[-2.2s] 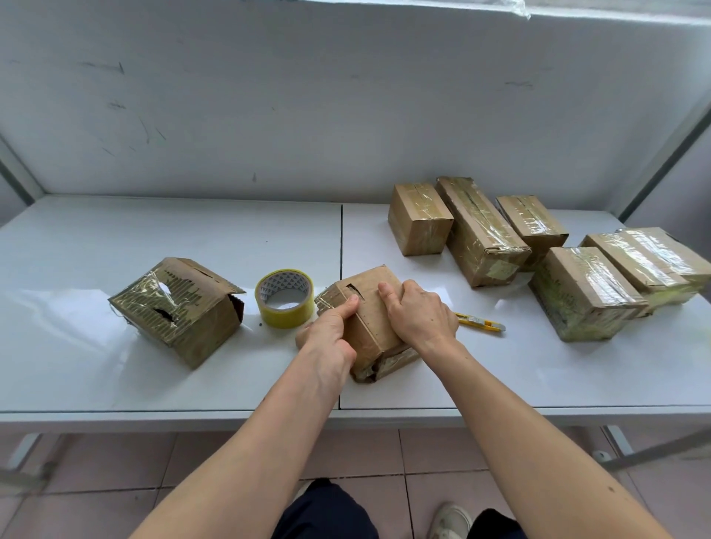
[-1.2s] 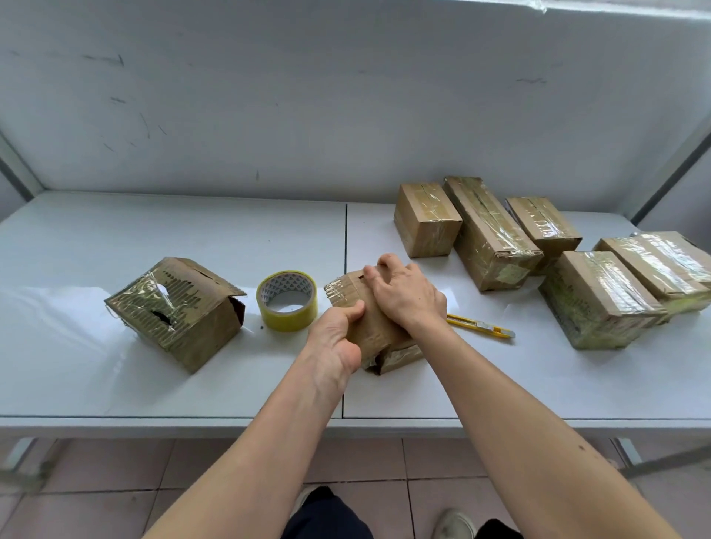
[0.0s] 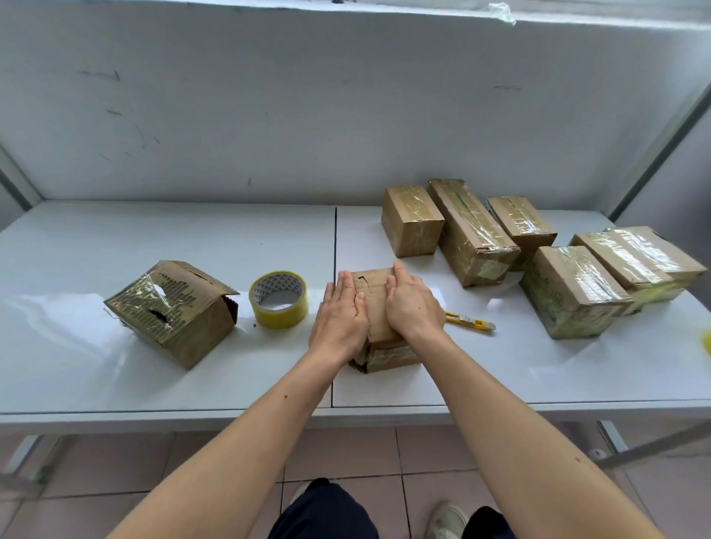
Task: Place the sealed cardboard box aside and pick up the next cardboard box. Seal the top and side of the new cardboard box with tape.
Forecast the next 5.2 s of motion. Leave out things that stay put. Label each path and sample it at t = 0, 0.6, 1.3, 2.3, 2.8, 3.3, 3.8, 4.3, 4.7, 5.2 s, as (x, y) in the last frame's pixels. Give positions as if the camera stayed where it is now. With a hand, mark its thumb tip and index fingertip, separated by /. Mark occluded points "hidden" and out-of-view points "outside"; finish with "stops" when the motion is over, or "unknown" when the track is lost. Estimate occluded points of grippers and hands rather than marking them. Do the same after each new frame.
small cardboard box with shipping label: (378, 320) (366, 308) (366, 308) (366, 308) (366, 308) (366, 308) (366, 308) (366, 308) (363, 314) (367, 314)
yellowish packing tape roll: (279, 299) (287, 282) (339, 288) (397, 390) (385, 352) (385, 365) (383, 376) (376, 382) (376, 379) (370, 374)
left hand: (360, 293)/(346, 270) (293, 289)/(294, 282) (344, 281)/(344, 267) (412, 334)/(428, 346) (401, 307)/(405, 322) (411, 327)/(393, 320) (402, 340)/(375, 288) (399, 332)/(389, 302) (398, 328)/(390, 306) (394, 327)/(386, 312)
right hand: (394, 273)/(399, 257) (378, 264)/(380, 256) (349, 270)/(346, 252) (376, 236)/(380, 238) (368, 239)/(372, 243) (375, 243)/(373, 256) (377, 267)/(380, 271) (388, 266)/(376, 253) (384, 278)/(372, 267) (361, 266)/(362, 270)

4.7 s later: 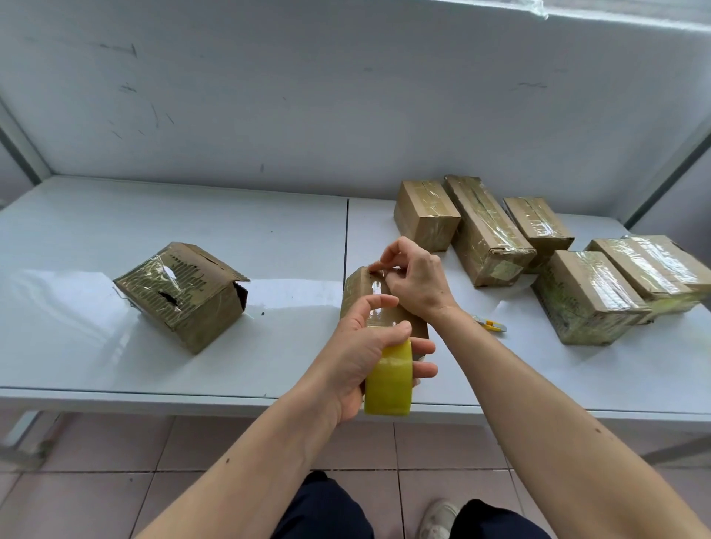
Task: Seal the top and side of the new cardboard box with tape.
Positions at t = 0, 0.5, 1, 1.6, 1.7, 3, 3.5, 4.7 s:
small cardboard box with shipping label: (383, 308) (383, 308) (381, 315) (385, 296) (384, 287) stops
yellowish packing tape roll: (389, 374) (383, 369) (393, 391) (379, 377) (381, 363) (375, 352) (376, 352) (346, 364)
yellow utility knife: (489, 325) (489, 325) (489, 325) (489, 325) (487, 323) (468, 307) (420, 327) (395, 282)
left hand: (414, 325)/(406, 302) (411, 323)/(402, 307) (416, 343)/(388, 334) (400, 342)/(381, 321) (401, 328)/(382, 309) (395, 323)/(384, 316) (392, 322)/(386, 315) (359, 330)/(358, 325)
right hand: (397, 273)/(386, 261) (375, 260)/(374, 264) (394, 269)/(386, 270) (399, 249)/(394, 254) (401, 238)/(403, 236) (468, 303)/(468, 300) (438, 328)/(438, 337) (379, 308)/(397, 297)

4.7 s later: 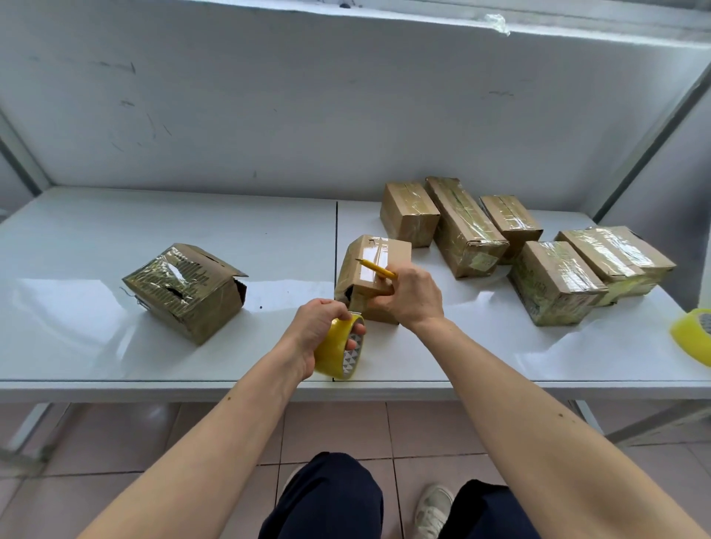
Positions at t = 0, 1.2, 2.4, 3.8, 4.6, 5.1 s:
yellowish packing tape roll: (339, 346) (336, 276) (358, 314) (362, 342) (366, 343) (375, 329)
yellow utility knife: (380, 270) hidden (431, 304) stops
left hand: (349, 315)/(349, 311) (366, 278)/(330, 259) (381, 277)/(362, 265) (384, 310)/(379, 314) (390, 309)/(382, 310) (385, 301)/(381, 292)
right hand: (368, 297)/(383, 286) (366, 219)/(374, 236) (374, 228)/(386, 243) (368, 229)/(388, 221) (383, 239)/(378, 221) (403, 250)/(391, 250)

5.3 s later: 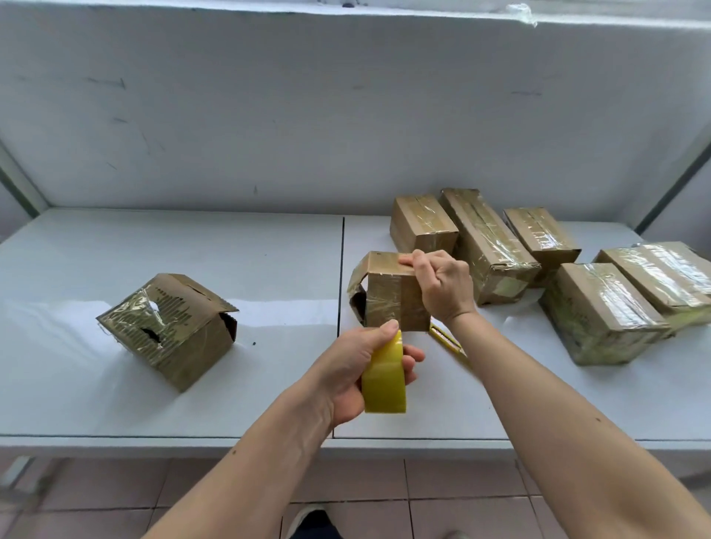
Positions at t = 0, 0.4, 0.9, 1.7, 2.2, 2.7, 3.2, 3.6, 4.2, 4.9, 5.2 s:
small cardboard box with shipping label: (391, 291) (395, 269) (391, 282) (395, 297) (392, 276) (385, 281) (382, 307) (377, 308) (376, 298) (378, 285) (382, 284)
yellowish packing tape roll: (384, 371) (383, 341) (381, 341) (378, 363) (373, 349) (362, 379) (365, 381) (373, 376) (364, 372) (362, 363) (372, 360)
left hand: (400, 326)/(403, 340) (396, 293)/(391, 305) (399, 292)/(392, 300) (383, 314)/(359, 317) (390, 323)/(386, 310) (383, 327)/(384, 330) (386, 332)/(385, 339) (395, 335)/(391, 336) (386, 339)/(399, 324) (380, 338)/(375, 325) (391, 324)/(383, 318)
right hand: (420, 249)/(400, 257) (414, 220)/(411, 258) (415, 227)/(412, 255) (396, 301)/(398, 254) (401, 237)/(398, 227) (401, 220)/(402, 256) (389, 250)/(400, 282) (357, 269)/(378, 249) (392, 336)/(388, 269) (396, 266)/(390, 256) (398, 249)/(385, 271)

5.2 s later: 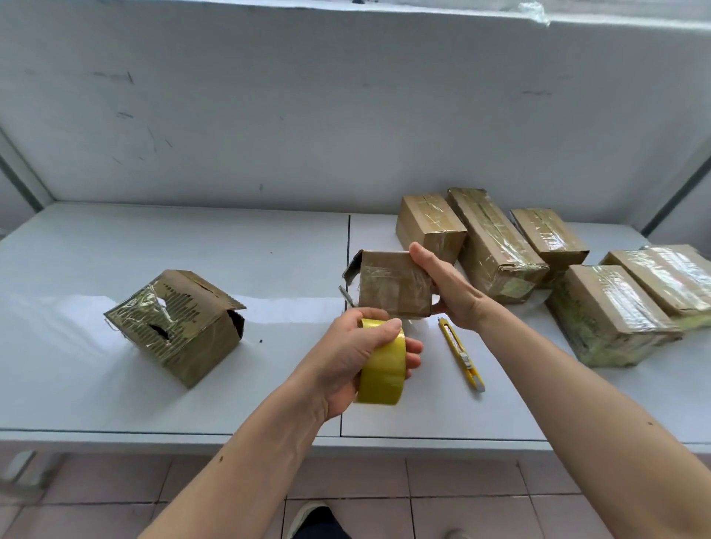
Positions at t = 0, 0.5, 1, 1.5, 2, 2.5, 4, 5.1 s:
yellowish packing tape roll: (381, 361) (384, 367) (380, 346) (382, 333) (380, 328) (380, 328) (378, 331) (355, 338)
yellow utility knife: (461, 355) (461, 355) (461, 355) (461, 355) (467, 359) (435, 293) (432, 318) (415, 248)
left hand: (401, 325)/(392, 319) (400, 323)/(395, 317) (397, 306)/(388, 300) (396, 295)/(389, 289) (395, 292)/(389, 285) (396, 292)/(392, 283) (395, 297)/(388, 283) (369, 305)/(365, 304)
right hand: (408, 249)/(392, 271) (408, 235)/(409, 224) (370, 225)/(381, 238) (411, 216)/(408, 213) (444, 346)/(453, 347) (435, 290)/(442, 280) (448, 310)/(442, 315) (391, 272)/(408, 228)

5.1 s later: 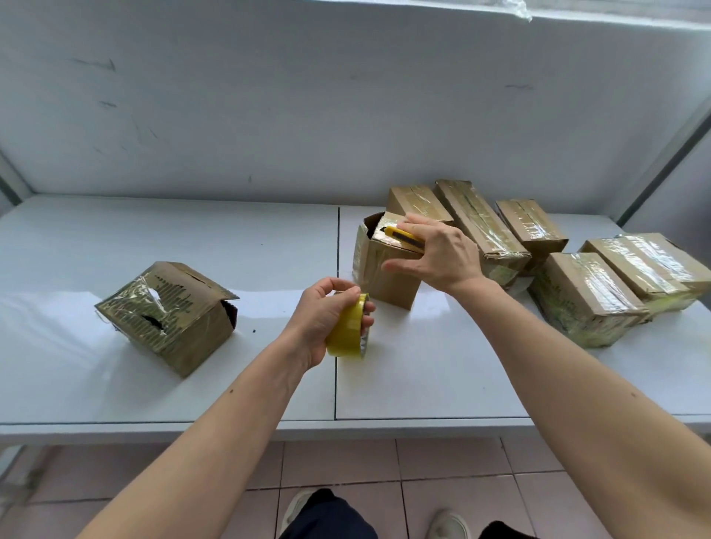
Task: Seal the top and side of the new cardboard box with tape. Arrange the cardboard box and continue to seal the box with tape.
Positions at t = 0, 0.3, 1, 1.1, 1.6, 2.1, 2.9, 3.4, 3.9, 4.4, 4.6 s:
small cardboard box with shipping label: (389, 262) (395, 260) (402, 269) (401, 296) (387, 314) (391, 317) (384, 308) stops
yellowish packing tape roll: (348, 325) (342, 319) (356, 293) (344, 288) (343, 293) (346, 294) (343, 310) (390, 402) (390, 381) (395, 377) (395, 377)
yellow utility knife: (404, 236) (450, 287) (446, 334) stops
left hand: (361, 293)/(357, 292) (349, 280)/(345, 282) (353, 248)/(345, 258) (362, 257)/(340, 258) (378, 282)/(342, 272) (385, 291)/(345, 271) (376, 289)/(351, 264) (421, 348)/(423, 351) (409, 324)/(403, 330) (407, 318)/(391, 321) (407, 317)/(387, 317)
right hand: (382, 260)/(397, 218) (453, 287)/(450, 293) (423, 241)/(418, 242) (439, 259)/(426, 276) (400, 269)/(405, 275) (391, 262)/(412, 273) (337, 245)/(344, 249) (414, 210)/(416, 235) (382, 232)/(387, 252) (371, 237)/(378, 252) (373, 221)/(380, 238)

